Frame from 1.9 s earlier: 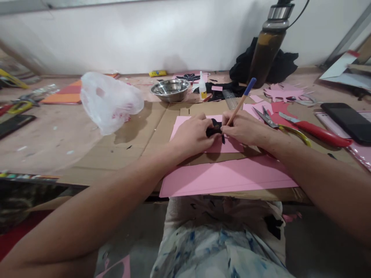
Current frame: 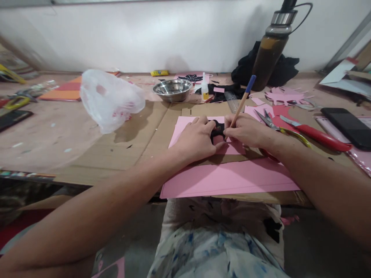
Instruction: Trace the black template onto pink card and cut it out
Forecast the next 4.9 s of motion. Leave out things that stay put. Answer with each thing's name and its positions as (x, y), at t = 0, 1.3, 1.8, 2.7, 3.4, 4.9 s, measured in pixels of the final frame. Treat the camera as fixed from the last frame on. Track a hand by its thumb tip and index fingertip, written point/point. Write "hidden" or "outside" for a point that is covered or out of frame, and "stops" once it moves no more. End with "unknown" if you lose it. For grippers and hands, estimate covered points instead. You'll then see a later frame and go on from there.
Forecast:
orange pen with blue cap: (242, 104) (252, 111) (250, 111) (250, 110) (278, 95) (284, 108)
left hand: (224, 142)/(214, 135) (216, 135)/(214, 131) (218, 136)/(214, 131) (217, 136)/(214, 130) (225, 135)/(214, 129) (210, 134)/(211, 135)
right hand: (229, 134)/(232, 136) (230, 135)/(229, 138) (230, 137)/(232, 139) (229, 137)/(232, 141) (239, 115)/(246, 118) (247, 103)/(246, 105)

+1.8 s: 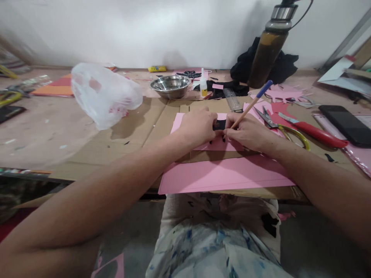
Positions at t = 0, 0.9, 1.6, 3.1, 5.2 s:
orange pen with blue cap: (249, 107) (249, 106) (278, 90) (285, 101) (247, 133)
left hand: (217, 132)/(213, 127) (216, 133)/(213, 127) (224, 132)/(213, 125) (209, 131)/(210, 132) (208, 134)/(211, 130)
right hand: (229, 134)/(231, 136) (227, 134)/(231, 137) (238, 112)/(245, 114) (246, 99)/(245, 101) unknown

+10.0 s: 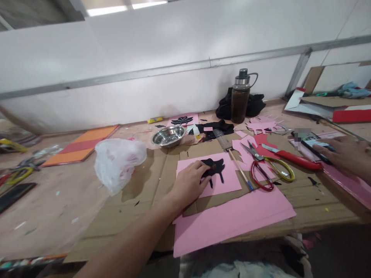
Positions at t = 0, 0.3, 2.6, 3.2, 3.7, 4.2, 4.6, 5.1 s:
orange pen with blue cap: (240, 169) (240, 169) (240, 169) (240, 169) (242, 169) (233, 158) (247, 148) (255, 152)
left hand: (210, 176)/(211, 171) (210, 176)/(211, 170) (211, 175)/(212, 170) (211, 175)/(213, 169) (217, 178)/(221, 165) (218, 187)/(222, 178) (224, 188)/(223, 167) (226, 190)/(223, 166)

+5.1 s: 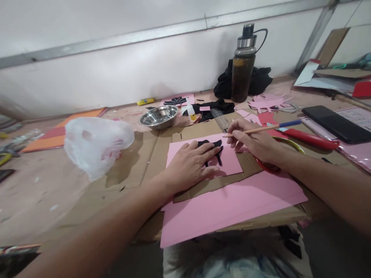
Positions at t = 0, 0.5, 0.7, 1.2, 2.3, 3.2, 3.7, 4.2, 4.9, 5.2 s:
orange pen with blue cap: (262, 129) (253, 130) (251, 131) (250, 132) stops
left hand: (224, 174)/(222, 148) (220, 171)/(222, 151) (220, 170)/(222, 150) (219, 171)/(222, 150) (219, 170)/(221, 152) (219, 170)/(221, 154) (219, 170)/(221, 157) (221, 172)/(221, 157) (217, 158)/(220, 153) (217, 157)/(219, 150)
right hand: (232, 132)/(231, 137) (227, 139)/(229, 145) (227, 141)/(229, 146) (227, 142)/(230, 146) (226, 143)/(229, 148) (225, 145)/(229, 150) stops

